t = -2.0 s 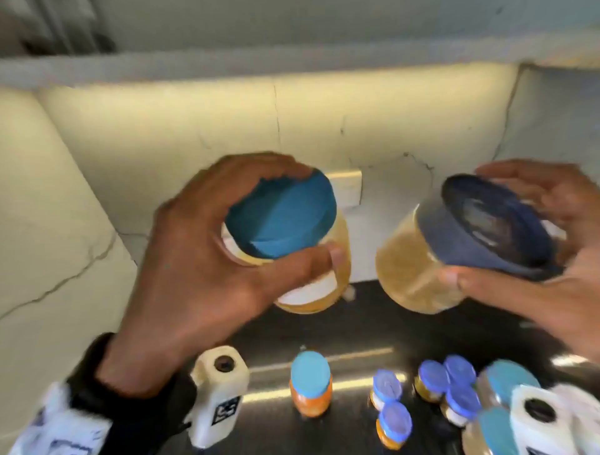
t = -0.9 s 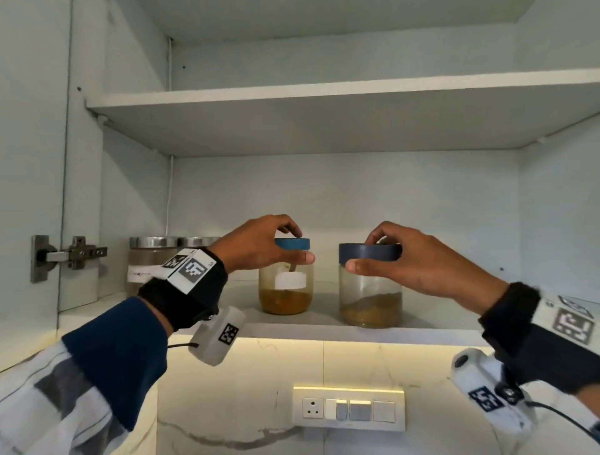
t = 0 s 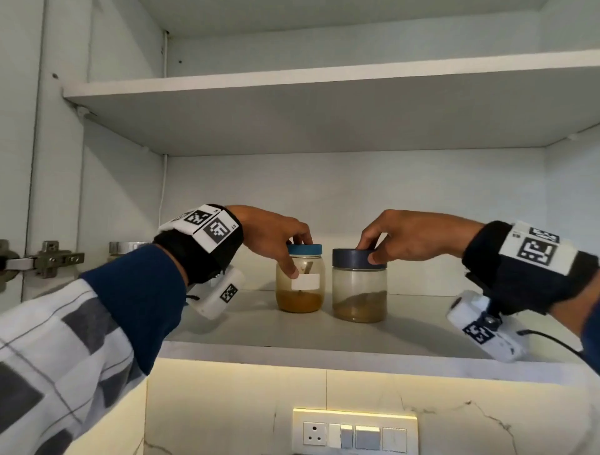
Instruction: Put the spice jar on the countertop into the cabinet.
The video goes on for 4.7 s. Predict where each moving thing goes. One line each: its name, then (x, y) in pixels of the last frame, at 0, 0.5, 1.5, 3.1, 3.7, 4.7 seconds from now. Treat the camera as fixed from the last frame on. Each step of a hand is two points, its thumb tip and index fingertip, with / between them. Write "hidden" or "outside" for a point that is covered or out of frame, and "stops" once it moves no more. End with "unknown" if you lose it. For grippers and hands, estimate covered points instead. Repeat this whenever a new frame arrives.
navy-lidded jar of brown powder: (359, 285) (352, 278) (343, 274) hidden hidden hidden
left hand: (300, 273)/(309, 246) (308, 268)/(310, 246) (307, 268)/(308, 248) outside outside outside
right hand: (368, 259)/(357, 258) (361, 257)/(351, 254) (356, 256)/(345, 252) outside outside unknown

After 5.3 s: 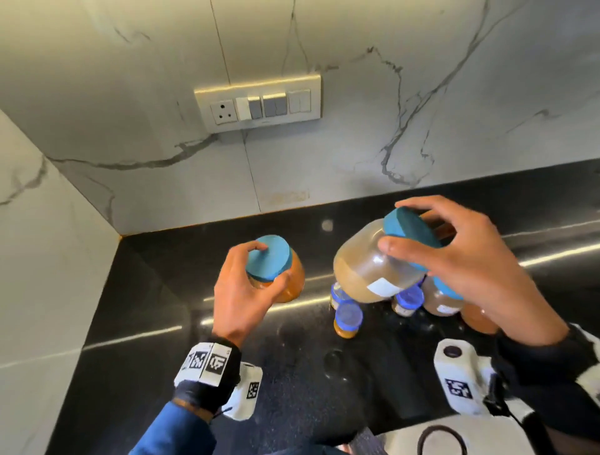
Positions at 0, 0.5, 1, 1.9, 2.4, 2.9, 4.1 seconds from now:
teal-lidded jar of orange powder: (277, 269) hidden hidden outside outside outside outside
teal-lidded labelled jar of tan powder: (384, 257) outside hidden outside outside outside outside
left hand: (288, 276)/(267, 250) outside unknown
right hand: (382, 247)/(394, 208) outside unknown

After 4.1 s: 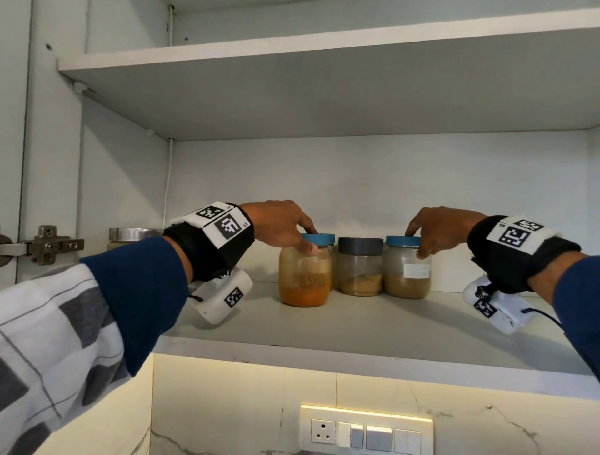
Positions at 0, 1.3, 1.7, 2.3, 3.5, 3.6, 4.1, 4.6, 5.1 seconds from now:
left hand: (320, 246)/(316, 232) (329, 250)/(295, 232) (346, 240)/(306, 208) outside unknown
right hand: (418, 255)/(409, 236) (408, 260)/(398, 235) (391, 223)/(399, 189) outside outside outside unknown

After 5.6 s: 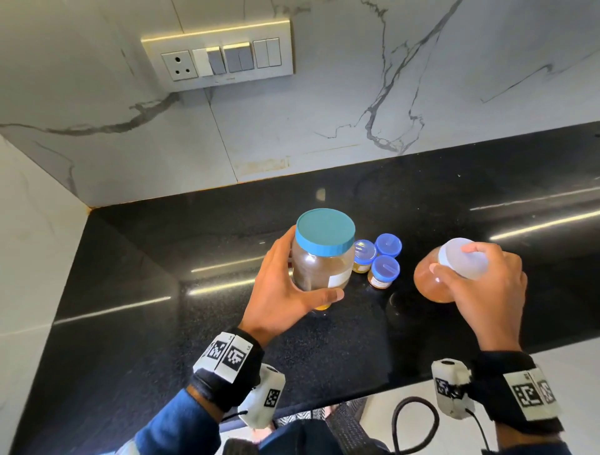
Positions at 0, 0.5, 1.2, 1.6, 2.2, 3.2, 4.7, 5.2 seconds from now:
teal-lidded labelled jar of dark brown spice: (323, 251) (274, 219) (245, 192) (235, 183) (160, 60) hidden outside outside
white-lidded jar of red-orange powder: (450, 270) (412, 253) (399, 239) (392, 228) (372, 114) hidden outside outside
left hand: (342, 294)/(307, 226) (302, 266)/(258, 198) (278, 241)/(230, 173) (269, 231)/(220, 165) (232, 156)/(135, 37) unknown
right hand: (438, 271)/(468, 250) (401, 256)/(426, 233) (388, 245)/(413, 219) (378, 236)/(405, 207) (351, 142)/(383, 87) unknown

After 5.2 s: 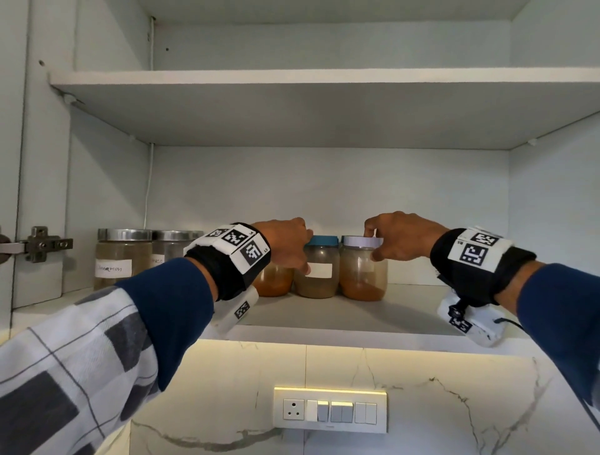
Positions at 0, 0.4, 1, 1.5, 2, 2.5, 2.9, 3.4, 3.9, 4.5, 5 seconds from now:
teal-lidded labelled jar of dark brown spice: (318, 267) (318, 254) stops
white-lidded jar of red-orange powder: (363, 268) (365, 254) stops
small blue-lidded jar with handwritten label: outside outside outside outside outside outside outside outside outside (468, 363) (484, 224)
left hand: (312, 268)/(308, 234) (317, 267)/(314, 213) outside outside outside outside outside outside outside (518, 389)/(498, 309) (528, 208)/(502, 190)
right hand: (374, 259)/(369, 239) (370, 249)/(369, 216) outside outside outside outside outside outside outside outside (591, 288)/outside

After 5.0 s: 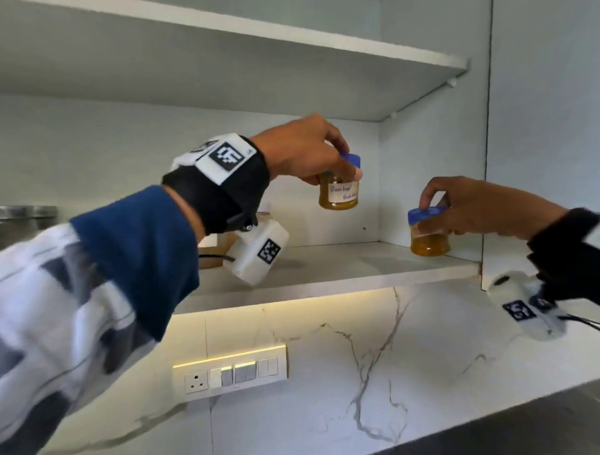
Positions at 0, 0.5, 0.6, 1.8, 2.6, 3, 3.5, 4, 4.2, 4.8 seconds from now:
small blue-lidded jar of orange-yellow powder: (428, 232) (432, 246) (431, 246) (396, 238) (388, 233) (384, 233) stops
small blue-lidded jar with handwritten label: (339, 182) (386, 226) (386, 229) (366, 240) (361, 233) (363, 233) (361, 233) (359, 233) (359, 233) (380, 240)
left hand: (364, 165)/(352, 151) (403, 214)/(395, 206) (403, 218)/(394, 210) (371, 229)/(369, 223) (355, 231)/(353, 225) (358, 226)/(355, 221) (360, 233)/(357, 228) (357, 232)/(351, 227) (355, 230)/(353, 226) (422, 180)/(407, 169)
right hand: (412, 230)/(420, 214) (414, 241)/(421, 227) (415, 241)/(422, 227) (402, 221)/(394, 224) (390, 219)/(387, 221) (382, 223)/(379, 222) (386, 227)/(381, 225) (384, 227)/(378, 220) (388, 220)/(383, 215) (448, 280)/(424, 240)

